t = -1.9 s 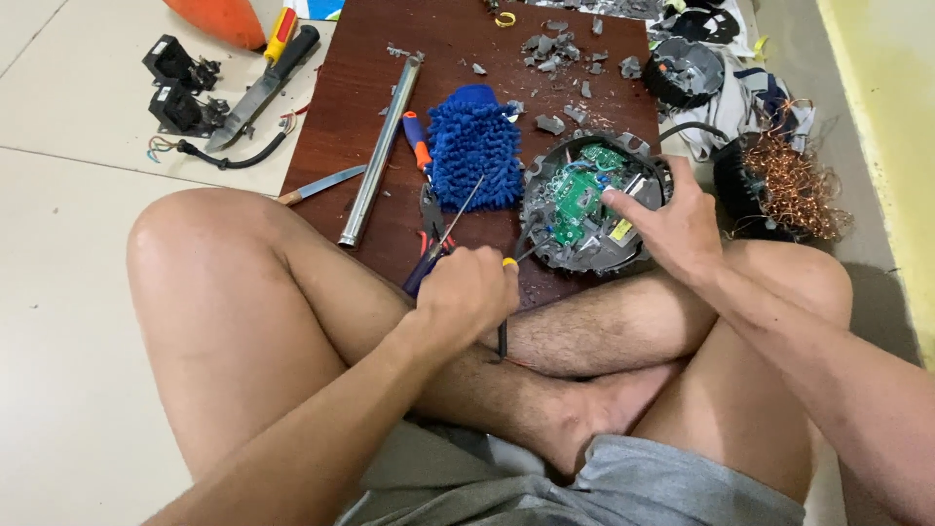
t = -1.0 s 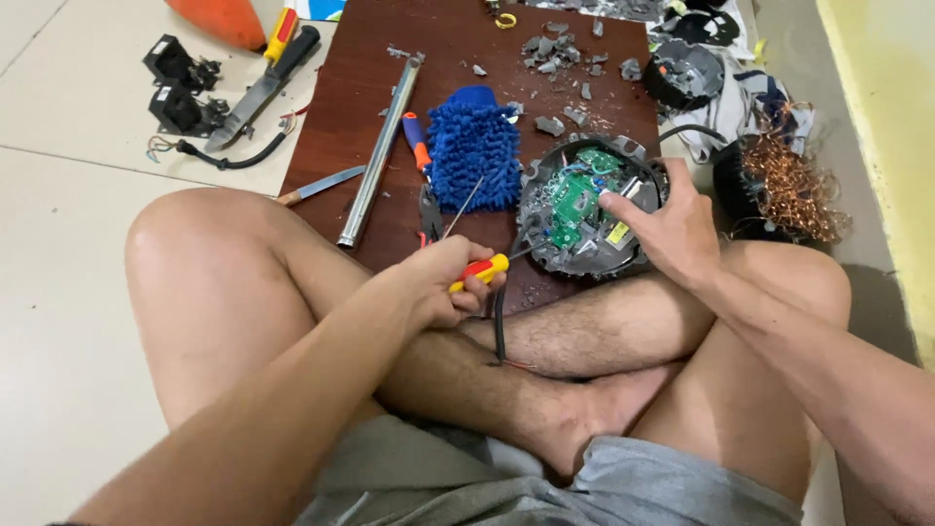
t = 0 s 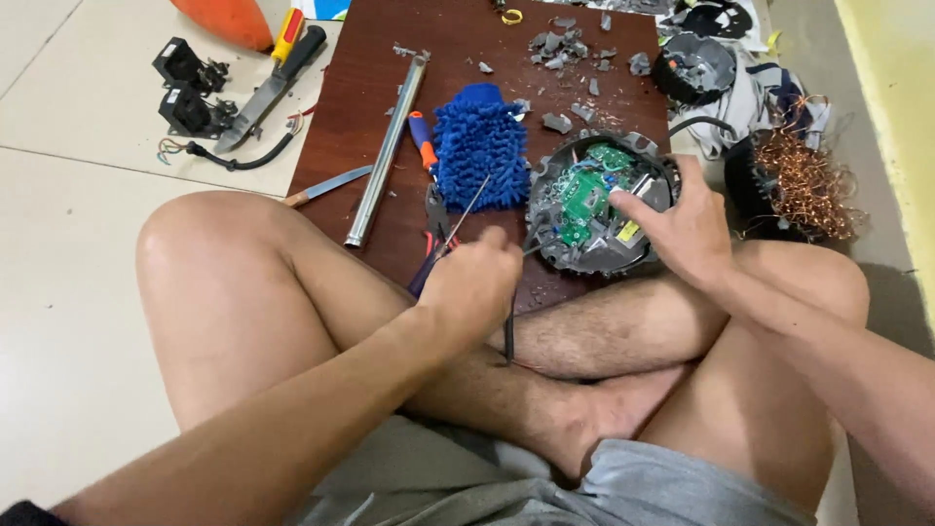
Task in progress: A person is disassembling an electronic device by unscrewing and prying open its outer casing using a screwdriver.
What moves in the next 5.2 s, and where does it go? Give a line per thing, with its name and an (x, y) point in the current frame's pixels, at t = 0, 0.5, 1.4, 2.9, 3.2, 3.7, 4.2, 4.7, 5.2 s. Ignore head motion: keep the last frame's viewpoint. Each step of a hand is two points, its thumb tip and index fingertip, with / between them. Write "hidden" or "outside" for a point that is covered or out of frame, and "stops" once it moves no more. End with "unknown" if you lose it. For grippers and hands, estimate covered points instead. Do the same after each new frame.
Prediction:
left hand: (492, 277)/(499, 267) (496, 255)/(499, 272) (493, 293)/(489, 259) (493, 288)/(487, 265) (507, 256)/(472, 271) (523, 271)/(470, 270) (494, 280)/(481, 252) (499, 286)/(473, 256) (501, 272)/(474, 267)

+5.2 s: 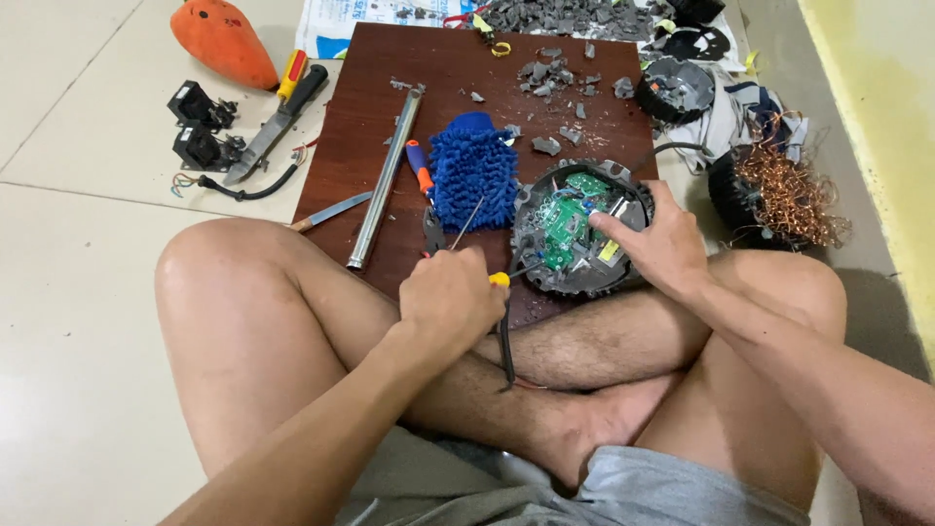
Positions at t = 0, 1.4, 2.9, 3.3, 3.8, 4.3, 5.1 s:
yellow and red screwdriver: (498, 279) (477, 252) (479, 256) (483, 257) stops
left hand: (494, 289)/(468, 285) (472, 258)/(458, 271) (476, 261)/(462, 272) (481, 266)/(466, 277) stops
right hand: (590, 216)/(637, 188) (540, 267)/(542, 270) (531, 258)/(533, 256) (529, 258)/(532, 257) (517, 268)/(521, 265) (511, 283)/(515, 267) (511, 283)/(515, 265)

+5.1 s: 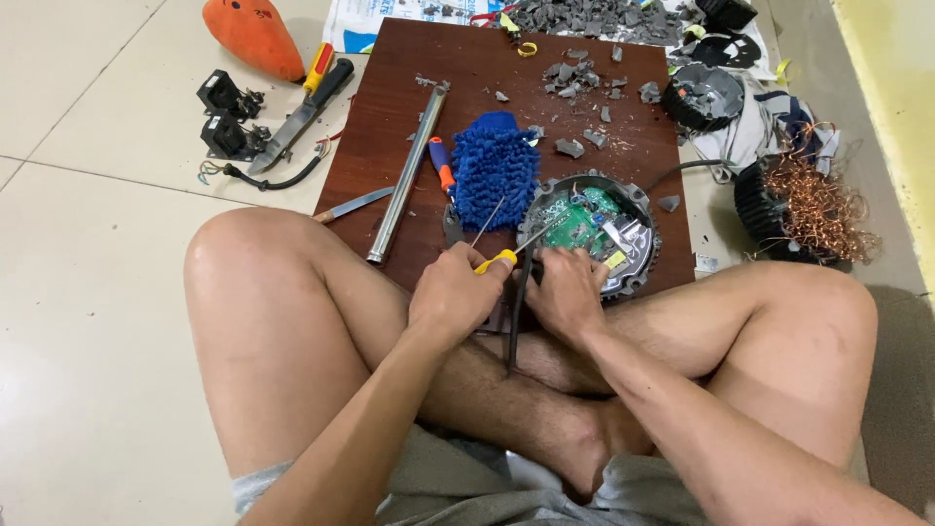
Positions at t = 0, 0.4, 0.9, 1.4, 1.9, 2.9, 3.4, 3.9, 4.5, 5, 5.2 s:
round motor casing with green circuit board: (589, 235) (594, 236) (597, 239) (600, 237) (597, 229) (597, 229) (597, 229) (597, 229) (597, 229) (597, 218) (635, 207)
yellow and red screwdriver: (504, 257) (508, 257) (505, 259) (504, 257) (505, 255) (510, 248) (509, 250) (502, 238) (404, 192) (433, 215) (433, 215)
left hand: (503, 267)/(485, 272) (503, 266)/(486, 271) (504, 268)/(484, 272) (503, 267)/(484, 271) (501, 266)/(483, 271) (501, 262)/(478, 269) (499, 266)/(478, 270) (490, 249)/(471, 259) (419, 215)/(394, 205) (443, 272)/(432, 260) (447, 253)/(445, 249)
right hand: (527, 280)/(532, 263) (535, 266)/(541, 259) (547, 243)/(552, 237) (546, 237)/(553, 235) (572, 237)/(568, 230) (703, 249)/(698, 250) (702, 248)/(716, 253) (799, 169)/(794, 165) (614, 236)/(660, 236) (610, 212)/(664, 208) (640, 196)/(691, 178)

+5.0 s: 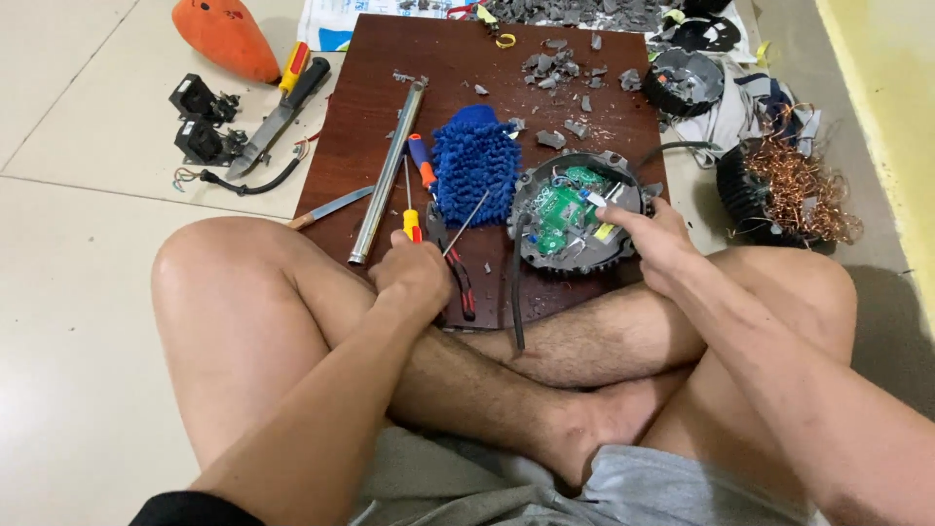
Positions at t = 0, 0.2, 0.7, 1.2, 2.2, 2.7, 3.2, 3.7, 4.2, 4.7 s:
round motor casing with green circuit board: (577, 215) (613, 202) (595, 193) (577, 213) (572, 212) (584, 223) (610, 210) (611, 210) (611, 211) (593, 222)
purple-handled screwdriver: (447, 250) (449, 238) (501, 292) (515, 278) (488, 275) (488, 267) (502, 283) (493, 266) (483, 252) (475, 260)
left hand: (428, 275)/(417, 263) (430, 255)/(427, 252) (509, 297)/(517, 286) (493, 292)/(485, 289) (464, 300)/(464, 295) (487, 265)/(495, 266) (517, 315)/(520, 292) (505, 281)/(521, 274) (495, 260)/(500, 247) (492, 269)/(501, 253)
right hand: (592, 207)/(647, 201) (621, 190)/(672, 170) (598, 175)/(623, 125) (595, 198)/(623, 154) (590, 194)/(616, 148) (602, 204)/(629, 166) (625, 202)/(667, 179) (631, 198)/(668, 183) (629, 200)/(667, 193) (600, 214)/(602, 167)

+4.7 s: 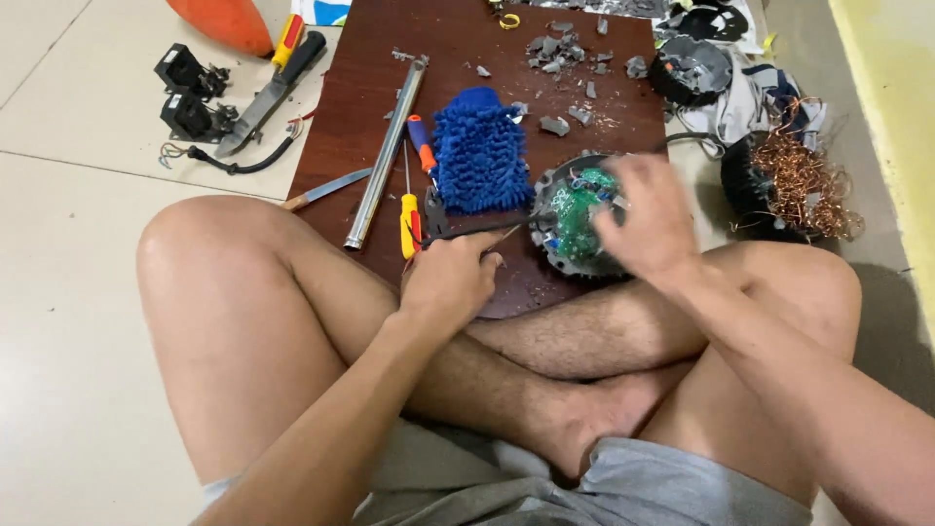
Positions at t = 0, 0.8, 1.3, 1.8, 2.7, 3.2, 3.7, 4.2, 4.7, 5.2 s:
round motor casing with green circuit board: (596, 216) (600, 217) (595, 221) (596, 217) (596, 217) (596, 217) (596, 217) (596, 217) (585, 211) (613, 203)
purple-handled screwdriver: (489, 250) (494, 257) (492, 257) (491, 259) (490, 262) (490, 262) (489, 261) (485, 262) (487, 255) (515, 251)
left hand: (493, 262)/(502, 245) (490, 271)/(496, 261) (492, 269)/(500, 257) (490, 271)/(496, 257) (490, 274)/(487, 272) (489, 275)/(485, 275) (490, 274)/(482, 273) (487, 272)/(484, 260) (471, 271)/(486, 262) (497, 262)/(503, 258)
right hand: (602, 209)/(606, 161) (548, 246)/(542, 220) (546, 244)/(560, 231) (685, 184)/(686, 162) (702, 59)/(712, 38) (670, 196)/(658, 175) (683, 216)/(689, 223) (632, 184)/(652, 188) (600, 216)/(637, 200) (630, 197)/(682, 160)

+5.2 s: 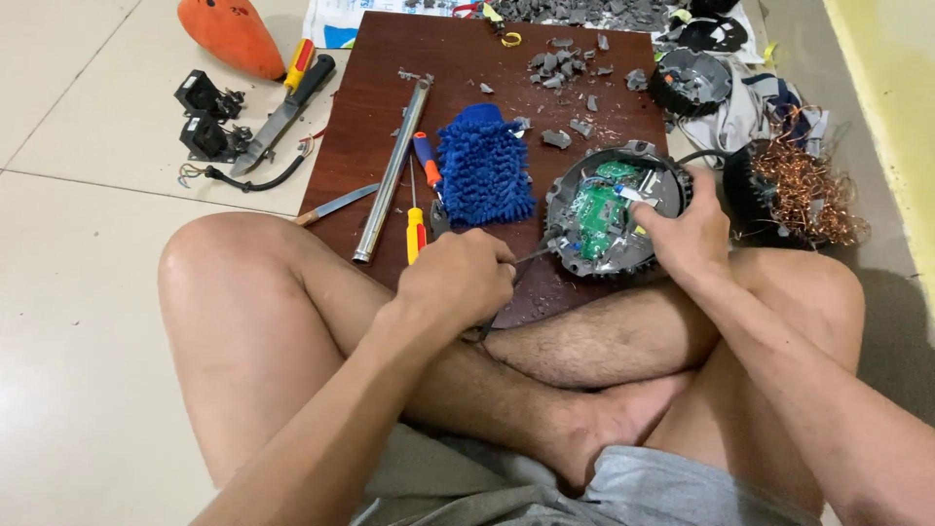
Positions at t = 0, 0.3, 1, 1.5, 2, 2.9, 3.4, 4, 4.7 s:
purple-handled screwdriver: (519, 262) (527, 262) (536, 254) (541, 264) (544, 273) (545, 290) (529, 255) hidden hidden
left hand: (501, 273)/(507, 268) (507, 277)/(519, 279) (498, 293)/(505, 294) (526, 267)/(533, 269) (537, 299)/(538, 295) (539, 301)/(550, 291) (512, 261)/(531, 264) (549, 280)/(545, 283) (535, 249)/(527, 245)
right hand: (633, 205)/(684, 168) (635, 210)/(682, 167) (627, 217)/(677, 167) (634, 210)/(683, 162) (649, 204)/(697, 161) (641, 216)/(684, 167) (646, 208)/(678, 150) (636, 212)/(677, 164) (652, 212)/(682, 153)

